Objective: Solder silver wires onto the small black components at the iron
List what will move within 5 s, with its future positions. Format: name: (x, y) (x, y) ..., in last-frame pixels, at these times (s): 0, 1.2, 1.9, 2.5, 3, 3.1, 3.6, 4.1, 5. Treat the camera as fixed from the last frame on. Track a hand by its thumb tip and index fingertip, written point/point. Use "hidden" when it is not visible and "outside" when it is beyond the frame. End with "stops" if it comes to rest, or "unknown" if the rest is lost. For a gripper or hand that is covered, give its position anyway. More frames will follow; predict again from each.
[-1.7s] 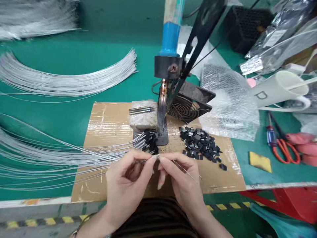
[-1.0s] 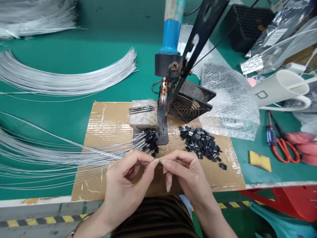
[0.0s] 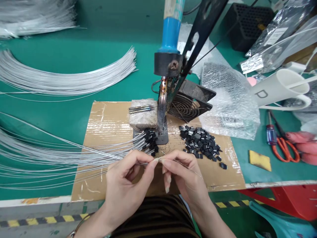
pair of silver wires: (79, 146) (79, 147) (79, 146) (80, 147) (81, 148) (81, 148) (82, 148) (91, 147) (87, 145)
thin solder wire: (184, 166) (185, 167) (184, 166) (185, 168) (185, 171) (185, 171) (186, 170) (224, 172) (214, 176)
left hand: (152, 161)/(151, 168) (152, 161)/(152, 165) (152, 162)/(152, 168) (153, 162)/(152, 166) (153, 160)/(153, 164) (153, 160)/(153, 163) (151, 158)/(152, 161) (151, 157)/(151, 157) (150, 155)/(150, 158)
right hand: (163, 160)/(163, 166) (165, 159)/(161, 163) (163, 161)/(164, 168) (164, 159)/(161, 162) (164, 160)/(161, 160) (165, 159)/(161, 160) (171, 157)/(161, 157) (196, 154)/(191, 151) (188, 149)/(186, 150)

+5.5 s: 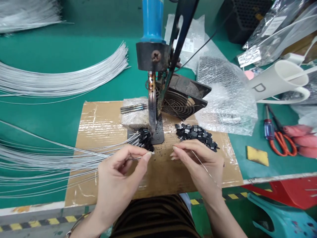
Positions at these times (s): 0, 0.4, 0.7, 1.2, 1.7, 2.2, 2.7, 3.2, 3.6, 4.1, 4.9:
pair of silver wires: (74, 149) (80, 146) (81, 144) (81, 143) (82, 142) (81, 140) (78, 136) (76, 133) stops
thin solder wire: (204, 167) (190, 170) (189, 170) (188, 169) (185, 166) (171, 151) (179, 164) stops
small black component: hidden (158, 158) (158, 158) (158, 157) (160, 154) (158, 147) (155, 139) (155, 136) stops
left hand: (147, 156)/(147, 159) (153, 160)/(154, 166) (152, 161)/(153, 167) (153, 157)/(152, 165) (153, 154)/(155, 160) (149, 148)/(149, 153) (146, 141)/(147, 146) (146, 137)/(146, 141) stops
right hand: (176, 149)/(175, 149) (160, 153)/(160, 156) (158, 153)/(159, 156) (158, 153)/(159, 156) (170, 152)/(160, 146) (177, 151)/(176, 163) (165, 150)/(169, 159) (163, 146)/(169, 154) (164, 145)/(170, 154) (163, 145)/(168, 154) (163, 147)/(167, 156)

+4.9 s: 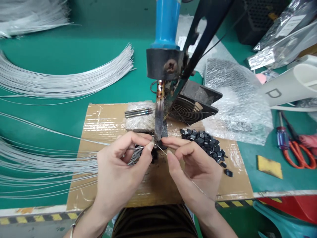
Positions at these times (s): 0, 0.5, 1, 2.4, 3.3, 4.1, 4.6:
thin solder wire: (185, 175) (185, 175) (185, 177) (182, 182) stops
right hand: (168, 155)/(173, 167) (167, 156)/(172, 166) (168, 156)/(172, 166) (165, 158)/(167, 165) stops

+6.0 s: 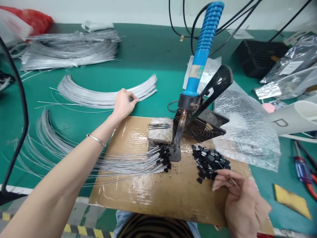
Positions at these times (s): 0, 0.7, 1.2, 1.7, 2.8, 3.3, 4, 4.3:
thin solder wire: (234, 183) (237, 185) (189, 201) (193, 203) (193, 194) (201, 186) (198, 188) (199, 188)
pair of silver wires: hidden (100, 102) (103, 149) (106, 152) (106, 146) (113, 148) (115, 150) (115, 150)
left hand: (138, 100)/(136, 101) (124, 100)/(122, 103) (139, 176)/(133, 186) (141, 175)/(137, 185) (165, 176)/(160, 182) (164, 169)/(161, 175) (164, 171)/(164, 178) (166, 171)/(164, 180)
right hand: (249, 178)/(222, 174) (245, 178)/(223, 175) (160, 197)/(161, 194) (161, 185)/(164, 191) (168, 177)/(170, 188) (190, 170)/(177, 172) (175, 175)/(171, 173) (175, 175)/(171, 175)

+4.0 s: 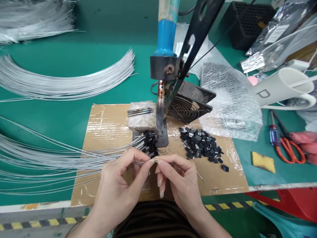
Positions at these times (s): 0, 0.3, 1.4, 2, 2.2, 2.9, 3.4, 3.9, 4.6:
thin solder wire: (184, 173) (185, 172) (184, 171) (185, 169) (185, 169) (185, 165) (185, 171) (222, 179) (209, 178)
pair of silver wires: (79, 149) (79, 149) (78, 150) (79, 150) (79, 150) (79, 149) (79, 151) (86, 151) (83, 151)
left hand: (149, 161)/(149, 168) (150, 161)/(149, 170) (150, 160)/(149, 167) (151, 159)/(150, 163) (152, 159)/(150, 162) (152, 161)/(150, 166) (152, 160)/(152, 162) (151, 155)/(151, 155) (152, 158)/(152, 159)
right hand: (159, 163)/(155, 162) (160, 163)/(156, 164) (162, 160)/(156, 162) (164, 158)/(159, 157) (160, 160)/(156, 159) (163, 160)/(161, 165) (163, 159)/(160, 158) (197, 159)/(194, 154) (192, 160)/(189, 159)

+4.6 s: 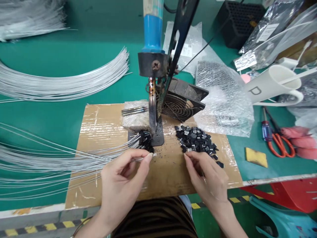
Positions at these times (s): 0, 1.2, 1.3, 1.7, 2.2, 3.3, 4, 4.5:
thin solder wire: (204, 175) (187, 167) (180, 156) (172, 155) (182, 163) stops
pair of silver wires: (75, 152) (79, 148) (78, 147) (78, 143) (79, 138) (79, 135) stops
small black component: (185, 151) (160, 156) (158, 153) (156, 147) (155, 138) stops
left hand: (147, 157)/(147, 158) (150, 158)/(152, 164) (149, 157)/(151, 162) (148, 148)/(149, 152) (147, 142)/(148, 145) (146, 138)/(147, 142) stops
right hand: (188, 158)/(185, 157) (173, 154)/(160, 149) (183, 154)/(168, 141) (178, 152)/(177, 167) (164, 148)/(169, 156) stops

